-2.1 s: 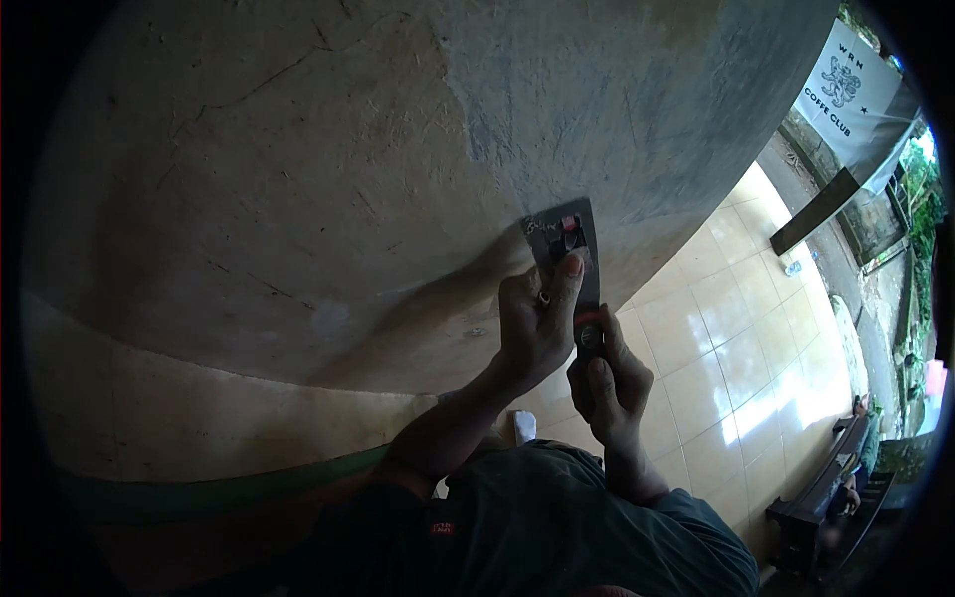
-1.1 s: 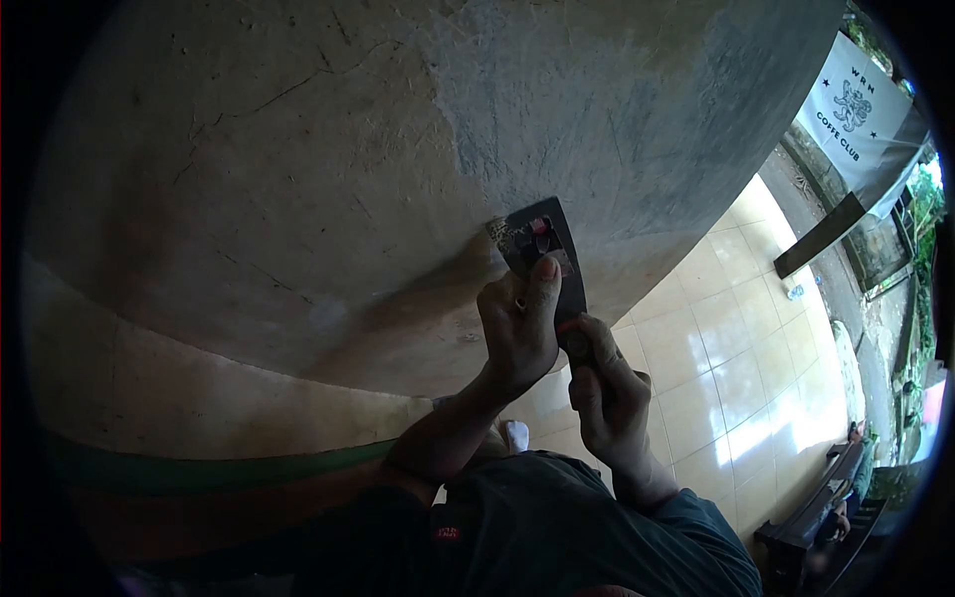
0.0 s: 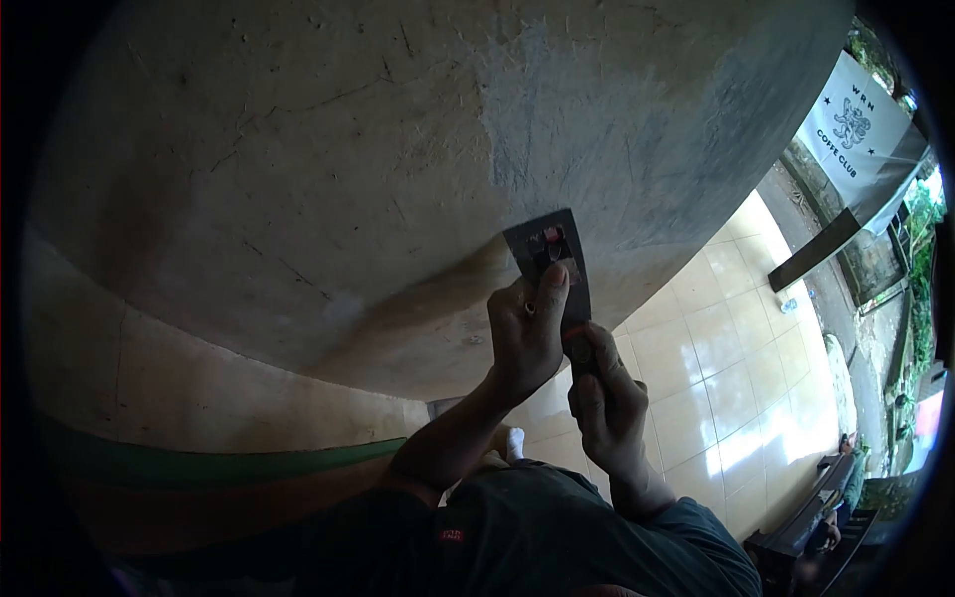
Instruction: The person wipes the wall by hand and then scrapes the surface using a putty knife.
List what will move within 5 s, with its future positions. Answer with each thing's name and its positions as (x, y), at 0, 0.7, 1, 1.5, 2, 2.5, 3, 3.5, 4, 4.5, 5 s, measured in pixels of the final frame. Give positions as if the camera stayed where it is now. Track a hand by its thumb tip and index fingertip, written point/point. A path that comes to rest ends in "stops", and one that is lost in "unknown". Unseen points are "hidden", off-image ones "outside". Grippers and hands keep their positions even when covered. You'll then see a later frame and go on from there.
metal putty knife with black and red handle: (569, 307) (568, 305) (561, 311) (560, 281) (542, 292) (543, 244) (528, 256) (557, 356) (519, 434) (518, 437) (558, 398)
left hand: (558, 263)/(569, 287) (557, 264)/(570, 279) (549, 266)/(569, 275) (540, 236)/(567, 252) (528, 234)/(557, 254) (516, 162)/(553, 179) (490, 167)/(533, 202) (543, 317)/(556, 358) (510, 399)/(515, 425) (458, 385)/(472, 413) (494, 365)/(525, 386)
right hand: (589, 371)/(588, 321) (582, 366)/(585, 312) (576, 376)/(579, 323) (574, 351)/(580, 296) (564, 374)/(568, 309) (563, 336)/(568, 256) (552, 359)/(563, 271) (576, 415)/(579, 366) (535, 473)/(533, 441) (541, 476)/(536, 440) (585, 434)/(579, 390)

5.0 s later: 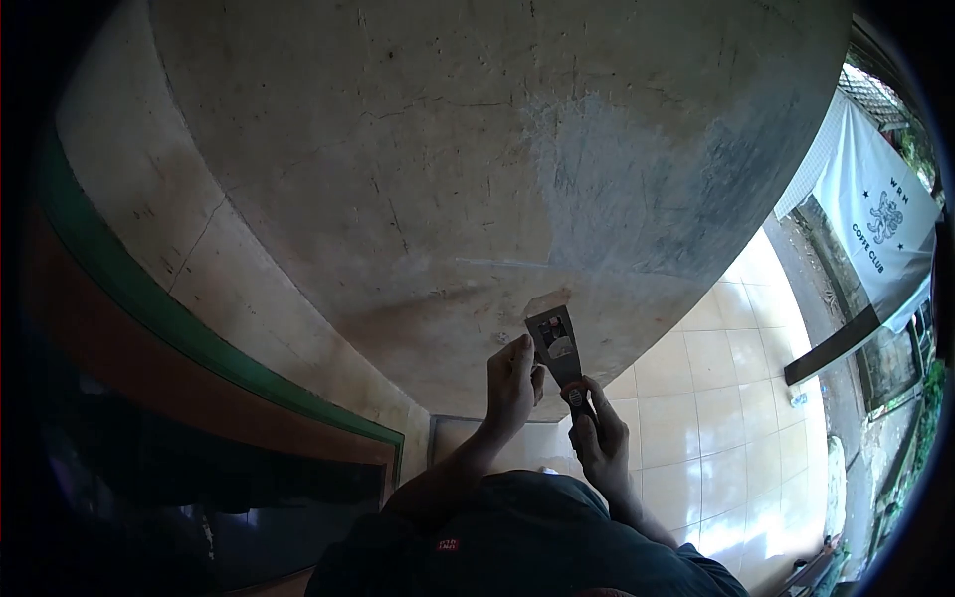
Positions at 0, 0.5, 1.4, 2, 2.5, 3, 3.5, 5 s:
metal putty knife with black and red handle: (569, 378) (592, 341) (587, 325) (581, 325) (580, 320) (591, 308) (597, 313) (591, 306)
left hand: (523, 335)/(543, 362) (554, 303)/(574, 321) (555, 283)/(572, 302) (543, 280)/(567, 298) (545, 275)/(567, 290) (558, 255)/(572, 285) (563, 262)/(572, 295) (611, 354)/(603, 331)
right hand: (585, 414)/(587, 377) (607, 377)/(611, 341) (597, 367)/(602, 329) (591, 362)/(597, 326) (589, 359)/(597, 327) (600, 351)/(607, 318) (605, 363)/(613, 323) (596, 355)/(611, 316)

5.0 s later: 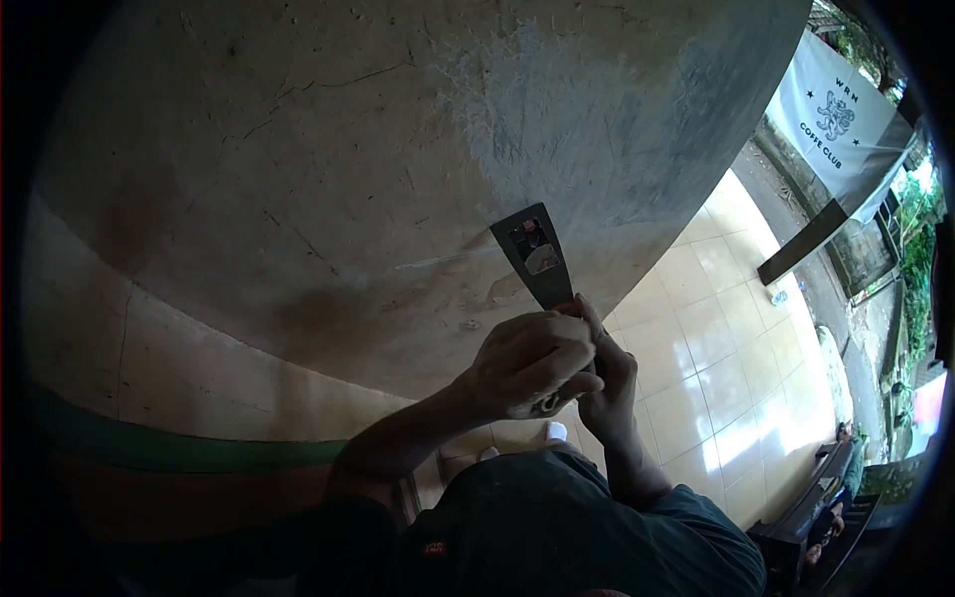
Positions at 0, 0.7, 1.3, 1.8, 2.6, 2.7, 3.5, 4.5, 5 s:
metal putty knife with black and red handle: (558, 300) (548, 300) (551, 308) (553, 287) (554, 290) (560, 271) (549, 284) (553, 279) (550, 289)
left hand: (595, 363)/(581, 341) (590, 333)/(576, 310) (574, 333)/(580, 318) (590, 308)/(605, 302) (584, 308)/(578, 304) (589, 303)/(582, 296) (576, 307)/(566, 303) stops
right hand: (574, 346)/(582, 297) (564, 347)/(558, 360) (562, 365)/(551, 345) (576, 343)/(565, 337) (579, 340)/(568, 349) (580, 334)/(566, 321) (565, 348)/(560, 322) (576, 344)/(568, 321) (568, 350)/(562, 333)

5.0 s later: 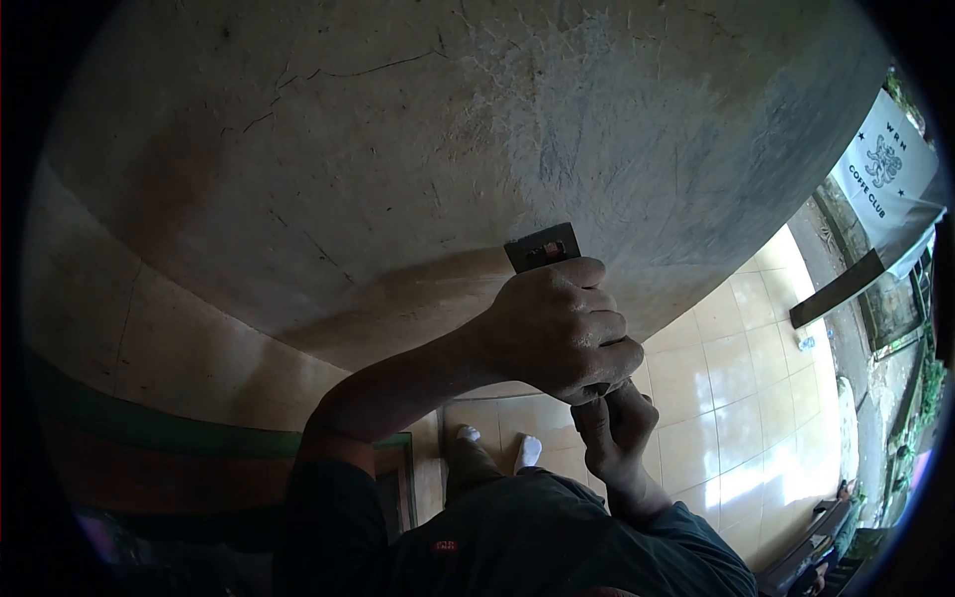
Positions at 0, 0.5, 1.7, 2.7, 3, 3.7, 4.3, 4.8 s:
metal putty knife with black and red handle: (575, 328) (568, 310) (567, 342) (563, 321) (568, 336) (564, 339) (569, 308) (569, 302)
left hand: (606, 357)/(595, 354) (602, 339)/(593, 344) (602, 358)/(584, 356) (595, 330)/(582, 336) (594, 348)/(587, 349) (598, 354)/(576, 360) (599, 330)/(582, 331) (609, 317)/(589, 322)
right hand: (583, 394)/(579, 374) (580, 385)/(573, 373) (593, 432)/(575, 377) (611, 462)/(594, 456) (626, 483)/(608, 476) (587, 392)/(560, 386) (586, 350)/(576, 384) (579, 358)/(579, 393)

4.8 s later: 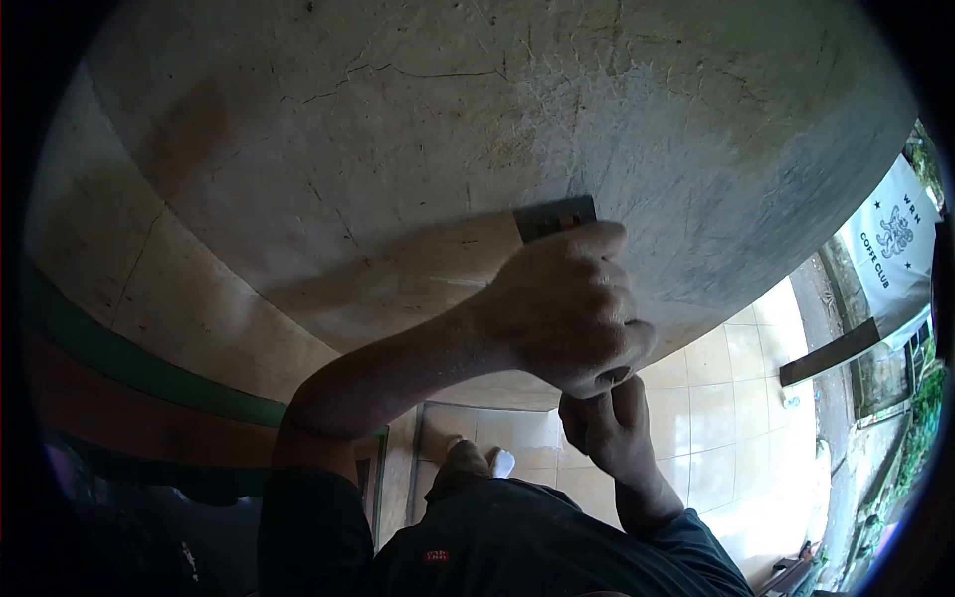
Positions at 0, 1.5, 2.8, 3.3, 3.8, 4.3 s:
metal putty knife with black and red handle: (579, 319) (568, 339) (576, 397) (569, 390) (558, 357) (564, 338)
left hand: (613, 339)/(595, 340) (593, 363)/(581, 354) (591, 419)/(582, 411) (581, 412)/(581, 403) (575, 381)/(568, 369) (590, 359)/(585, 357)
right hand: (580, 372)/(573, 407) (572, 378)/(556, 408) (583, 428)/(554, 454) (569, 420)/(545, 445) (556, 385)/(533, 423) (559, 367)/(550, 396)

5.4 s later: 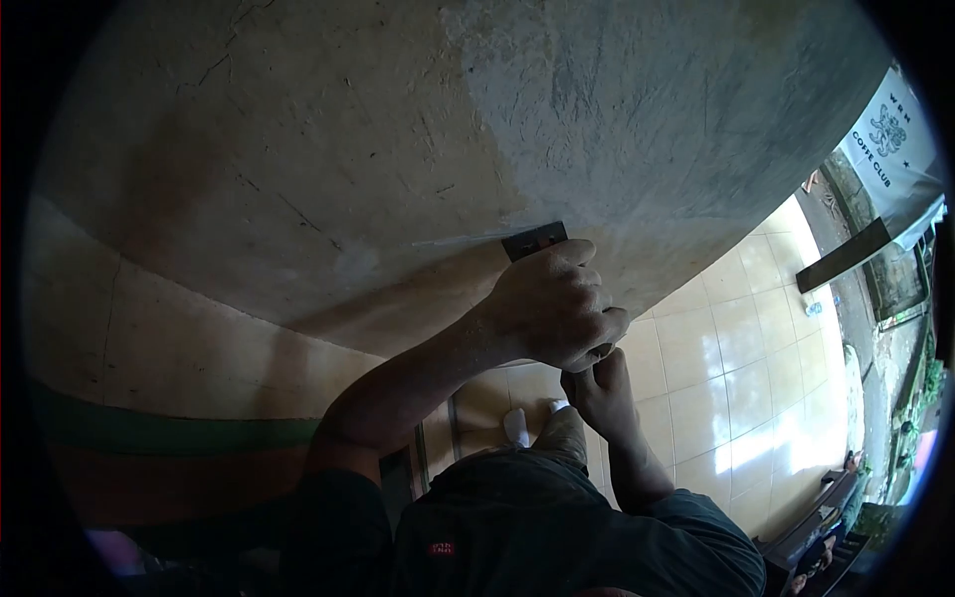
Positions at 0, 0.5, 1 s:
metal putty knife with black and red handle: (567, 315) (563, 300) (590, 288)
left hand: (587, 326)/(581, 324) (590, 326)/(583, 322) (617, 311)/(612, 312)
right hand: (568, 349)/(570, 368) (566, 337)/(571, 364) (596, 334)/(595, 361)

